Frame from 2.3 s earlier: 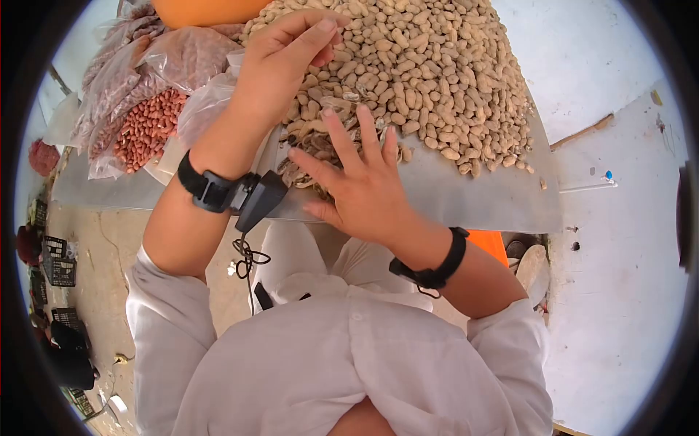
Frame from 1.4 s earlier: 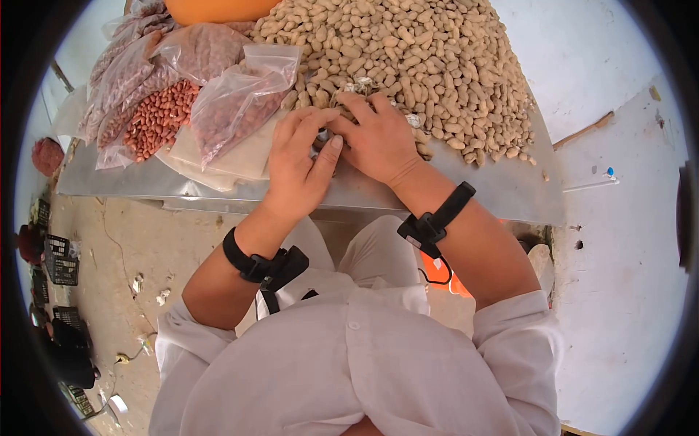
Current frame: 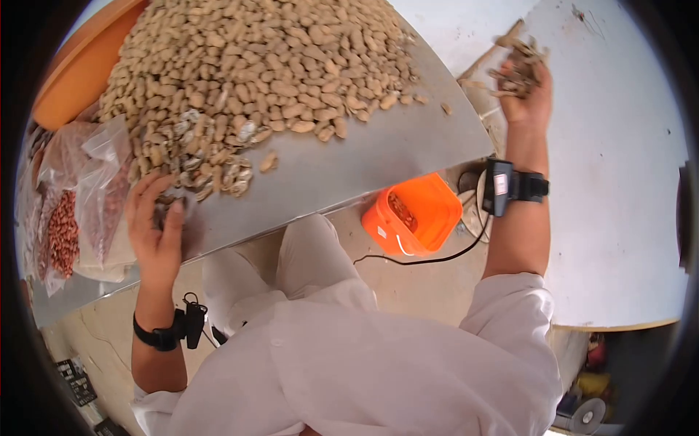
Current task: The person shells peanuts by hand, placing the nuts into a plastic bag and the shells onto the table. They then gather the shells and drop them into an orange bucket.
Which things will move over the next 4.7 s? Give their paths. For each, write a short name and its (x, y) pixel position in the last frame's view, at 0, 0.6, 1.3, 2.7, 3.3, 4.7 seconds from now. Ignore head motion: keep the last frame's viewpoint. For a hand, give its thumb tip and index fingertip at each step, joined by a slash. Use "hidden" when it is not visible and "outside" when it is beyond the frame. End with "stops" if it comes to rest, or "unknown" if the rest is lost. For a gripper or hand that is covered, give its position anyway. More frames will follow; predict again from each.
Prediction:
handful of empty peanut shells: (521, 68) (454, 192) hidden hidden hidden hidden
handful of empty peanut shells: (218, 170) (218, 170) (218, 170) (185, 194) (208, 176) (537, 131)
left hand: (174, 205)/(167, 181) (169, 198)/(164, 178) (153, 206)/(140, 182) (149, 224)/(144, 214) (153, 225)/(149, 215) (153, 214)/(154, 205)
right hand: (534, 63)/(521, 52) (482, 168)/(477, 174) (312, 190)/(291, 139) (189, 226)/(170, 198) (193, 197)/(178, 188) (549, 120)/(546, 109)

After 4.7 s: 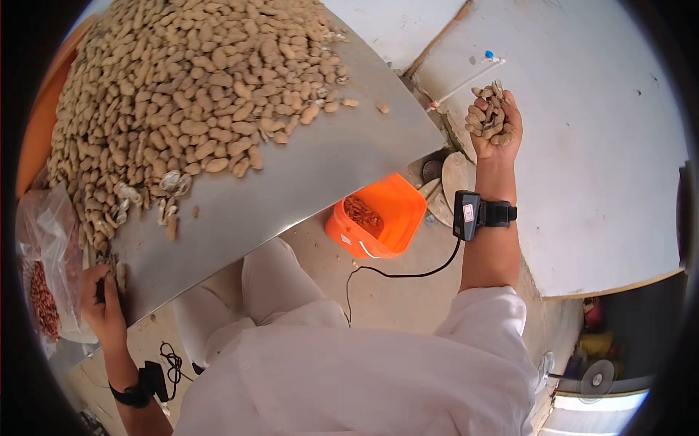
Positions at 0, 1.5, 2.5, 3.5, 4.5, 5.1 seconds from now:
handful of empty peanut shells: (490, 116) (182, 136) (190, 142) (492, 166) hidden hidden
left hand: (104, 279)/(103, 270) (155, 164)/(154, 141) (173, 168)/(174, 154) (132, 279)/(121, 255) (126, 294)/(99, 264) (95, 257)/(94, 229)
right hand: (503, 103)/(498, 90) (162, 95)/(161, 79) (181, 119)/(184, 101) (509, 155)/(498, 151) (218, 249)/(179, 189) (140, 173)/(123, 167)

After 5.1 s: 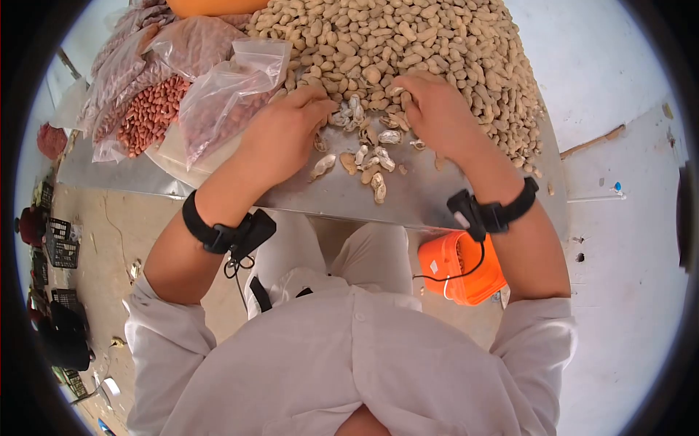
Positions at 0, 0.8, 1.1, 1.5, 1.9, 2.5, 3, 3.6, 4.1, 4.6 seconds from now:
handful of empty peanut shells: (368, 150) (354, 155) stops
left hand: (307, 127)/(333, 106) (282, 137)/(312, 120) (291, 145)/(303, 127) (300, 136)/(314, 109) (306, 137)/(318, 123) (316, 135)/(326, 119) (330, 135)/(324, 128) (316, 146)/(321, 122) (307, 187)/(318, 138) (316, 182)/(327, 132)
right hand: (410, 107)/(396, 89) (372, 133)/(352, 127) (379, 95)/(370, 90) (381, 87)/(377, 84) (359, 123)/(345, 118) (376, 111)/(380, 109) (388, 97)/(397, 100) (398, 132)/(387, 126) (429, 144)/(422, 139) (403, 143)/(390, 133)

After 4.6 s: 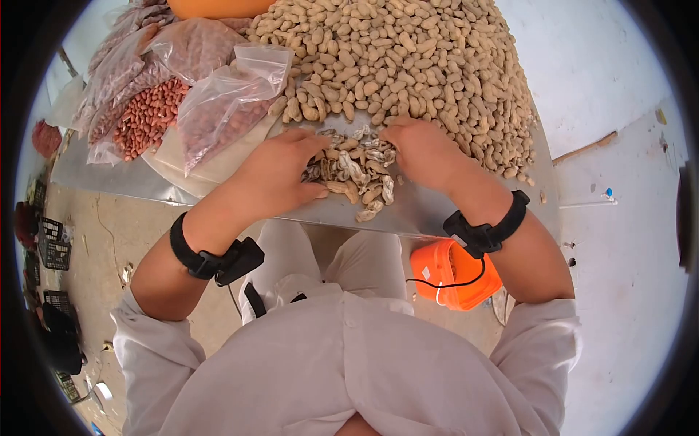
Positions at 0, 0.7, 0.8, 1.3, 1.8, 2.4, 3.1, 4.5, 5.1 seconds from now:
handful of empty peanut shells: (352, 166) (349, 170) (348, 169) (343, 168) (348, 144) (367, 145) (565, 170) hidden hidden
left hand: (316, 191)/(328, 142) (317, 192)/(330, 143) (318, 193)/(329, 143) (323, 184)/(333, 155) (300, 160)/(302, 144) (305, 176)/(311, 160) (304, 171)/(313, 151) (296, 166)/(312, 133) (297, 149)/(315, 126)
right hand: (401, 154)/(389, 143) (351, 217)/(381, 131) (353, 212)/(382, 128) (332, 199)/(332, 133) (341, 167)/(334, 146) (359, 144)/(354, 129) (574, 163)/(576, 155) (456, 205)/(450, 166) (374, 129)/(362, 115)

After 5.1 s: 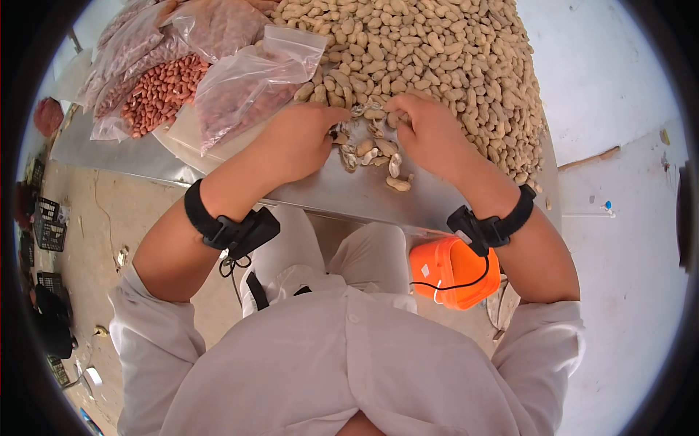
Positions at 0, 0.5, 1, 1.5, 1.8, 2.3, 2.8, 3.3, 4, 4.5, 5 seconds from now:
handful of empty peanut shells: (371, 150) (371, 150) (371, 150) (371, 150) (371, 150) (367, 157) (372, 162) (360, 164) (373, 164) (399, 163) (600, 190)
single unshelled peanut: hidden hidden hidden hidden hidden hidden hidden hidden hidden (343, 149) (359, 164)
left hand: (326, 136)/(345, 115) (337, 134)/(349, 120) (337, 145)/(350, 134) (310, 140)/(319, 127) (321, 146)/(327, 118) (342, 179)/(353, 138) (343, 147)/(365, 130) (336, 127)/(342, 118) (323, 147)/(329, 138) (337, 155)/(348, 144) (354, 170)/(369, 154)
right hand: (404, 124)/(393, 109) (391, 124)/(384, 113) (390, 112)/(384, 97) (348, 107)/(344, 95) (387, 114)/(381, 102) (395, 185)/(391, 128) (386, 180)/(388, 137) (359, 195)/(349, 156) (372, 181)/(377, 168) (404, 173)/(411, 163) (602, 190)/(600, 186)

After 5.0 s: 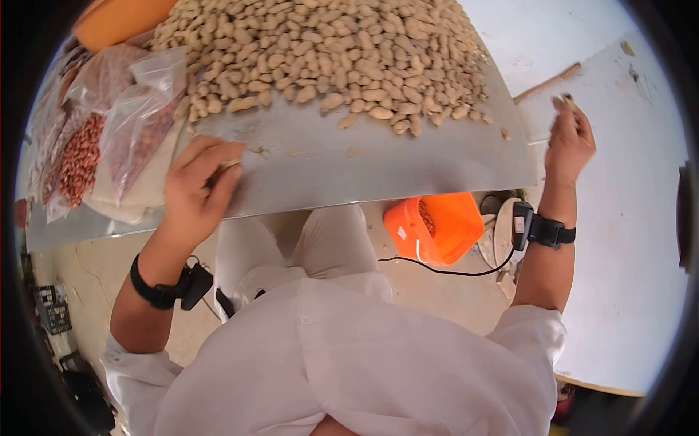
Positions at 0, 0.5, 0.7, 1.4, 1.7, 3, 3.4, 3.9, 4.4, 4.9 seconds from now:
single unshelled peanut: (232, 163) (224, 155) (213, 146) (194, 151) (190, 155) (210, 18) (216, 26) (258, 48) (272, 20) (266, 29)
left hand: (230, 171)/(237, 150) (224, 161)/(227, 138) (216, 154)/(217, 128) (196, 161)/(194, 135) (196, 160)/(193, 137) (195, 28)/(215, 4) (202, 39)/(214, 12) (254, 59)/(262, 39) (264, 33)/(271, 17) (262, 36)/(269, 28)
right hand: (563, 103)/(561, 100) (530, 199)/(524, 208) (547, 199)/(551, 199) (340, 159)/(334, 134) (384, 170)/(382, 165) (300, 145)/(285, 130) (300, 168)/(296, 161) (559, 223)/(559, 223) (309, 5)/outside (278, 31)/(272, 25)

